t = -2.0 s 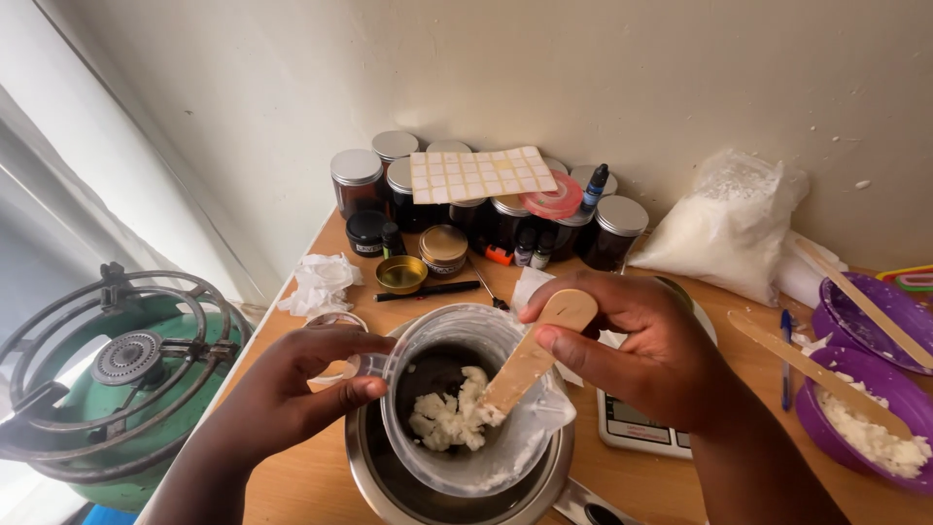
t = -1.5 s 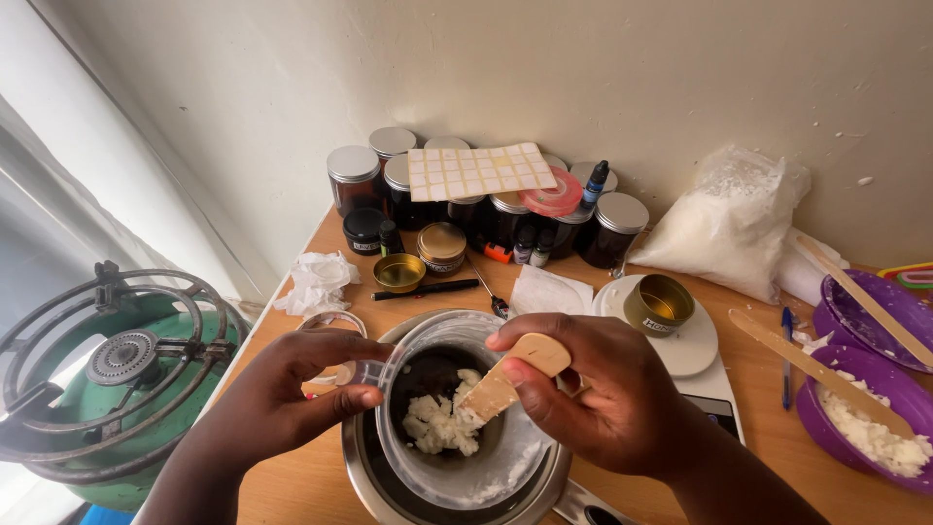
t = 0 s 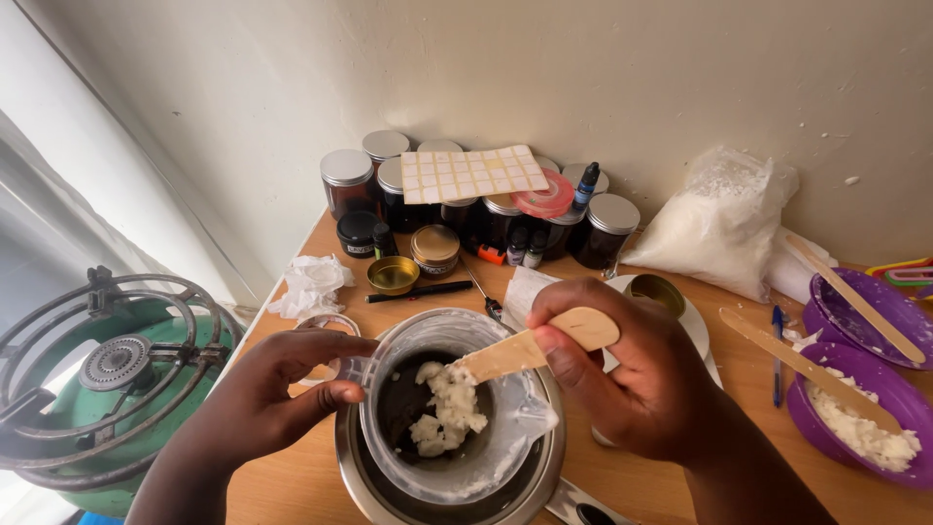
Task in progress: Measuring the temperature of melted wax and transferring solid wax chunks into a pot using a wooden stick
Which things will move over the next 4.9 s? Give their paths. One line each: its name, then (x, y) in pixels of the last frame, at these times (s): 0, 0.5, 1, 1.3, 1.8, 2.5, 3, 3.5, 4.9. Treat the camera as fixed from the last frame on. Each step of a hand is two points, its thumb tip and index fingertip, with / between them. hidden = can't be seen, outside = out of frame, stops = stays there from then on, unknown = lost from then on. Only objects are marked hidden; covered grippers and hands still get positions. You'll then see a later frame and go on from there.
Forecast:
flat wooden stirring stick: (531, 347) (514, 360) (511, 364) (514, 356) (501, 366) (487, 383) (503, 326) (580, 279) (550, 328)
left hand: (359, 390)/(382, 354) (359, 386)/(382, 353) (358, 386)/(378, 355) (358, 389)/(374, 352) (360, 389)/(380, 353) (356, 390)/(374, 354) (360, 398)/(380, 360) (361, 409)/(384, 369) (361, 399)/(381, 356)
right hand: (547, 334)/(538, 337) (521, 350)/(507, 344) (515, 355)/(501, 349) (518, 349)/(503, 341) (502, 358)/(489, 357) (477, 394)/(461, 387) (517, 295)/(497, 302) (614, 219)/(595, 235) (603, 280)/(571, 283)

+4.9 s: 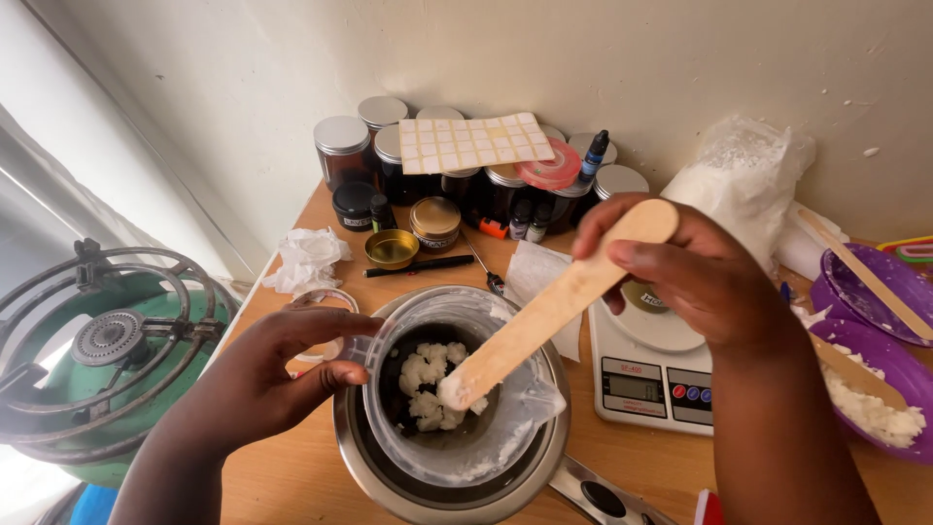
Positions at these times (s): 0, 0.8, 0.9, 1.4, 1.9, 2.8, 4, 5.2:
clear plastic measuring jug: (459, 386) (457, 386) (459, 386) (460, 387) (462, 378) (458, 380) (460, 386) (436, 351)
flat wooden stirring stick: (560, 302) (569, 246) (575, 241) (600, 228) (681, 234) (631, 261) (498, 377) (465, 335)
left hand: (361, 375)/(381, 330) (362, 375)/(384, 334) (362, 377)/(384, 336) (364, 378)/(386, 338) (367, 372)/(386, 329) (361, 376)/(378, 331) (367, 383)/(389, 337) (355, 349)/(375, 317)
right hand: (618, 250)/(583, 254) (613, 180)/(596, 187) (621, 177)/(604, 184) (656, 162)/(639, 170) (749, 174)/(720, 188) (673, 216)/(652, 225) (482, 386)/(488, 370) (451, 347)/(449, 292)

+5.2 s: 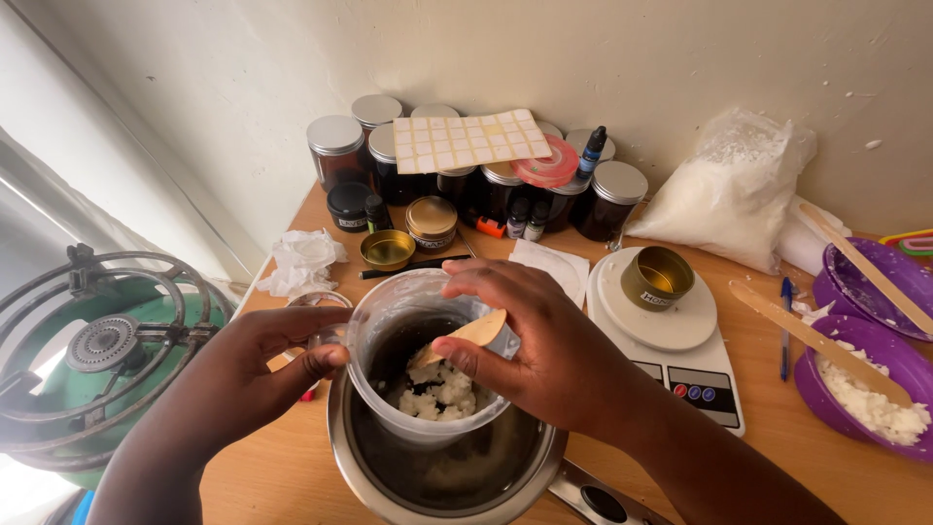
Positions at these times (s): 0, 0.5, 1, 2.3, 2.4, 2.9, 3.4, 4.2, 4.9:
clear plastic measuring jug: (432, 354) (426, 367) (427, 375) (429, 380) (430, 379) (451, 382) (441, 375) (448, 377) (453, 376)
flat wooden stirring stick: (459, 338) (454, 361) (454, 372) (455, 379) (456, 375) (457, 379) (456, 367) (488, 336) (550, 275)
left hand: (348, 353)/(369, 320) (342, 366)/(359, 329) (341, 382)/(358, 335) (353, 391)/(405, 316) (375, 418)/(403, 306) (456, 492)/(435, 300) (460, 483)/(421, 282) (453, 486)/(426, 286) (453, 484)/(424, 285)
right hand: (444, 352)/(442, 295) (432, 382)/(417, 307) (426, 388)/(414, 320) (426, 398)/(432, 341) (427, 394)/(433, 338) (429, 396)/(434, 336) (429, 392)/(432, 322) (480, 331)/(479, 316) (600, 246)/(575, 239)

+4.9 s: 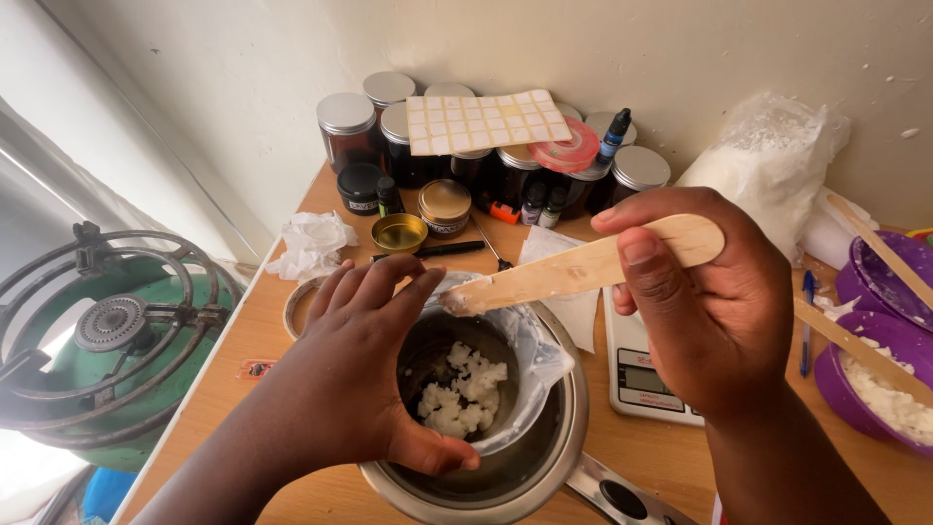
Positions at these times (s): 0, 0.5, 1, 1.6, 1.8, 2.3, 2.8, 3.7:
flat wooden stirring stick: (583, 265) (529, 312) (491, 377) (470, 351) (485, 348) (512, 346) (495, 359) (499, 341)
right hand: (641, 236)/(610, 228) (559, 289)/(527, 281) (491, 363)/(477, 361) (467, 359)/(448, 356) (501, 328)/(480, 333) (491, 351)/(494, 355) (492, 346)/(478, 350) (494, 345)/(486, 341)

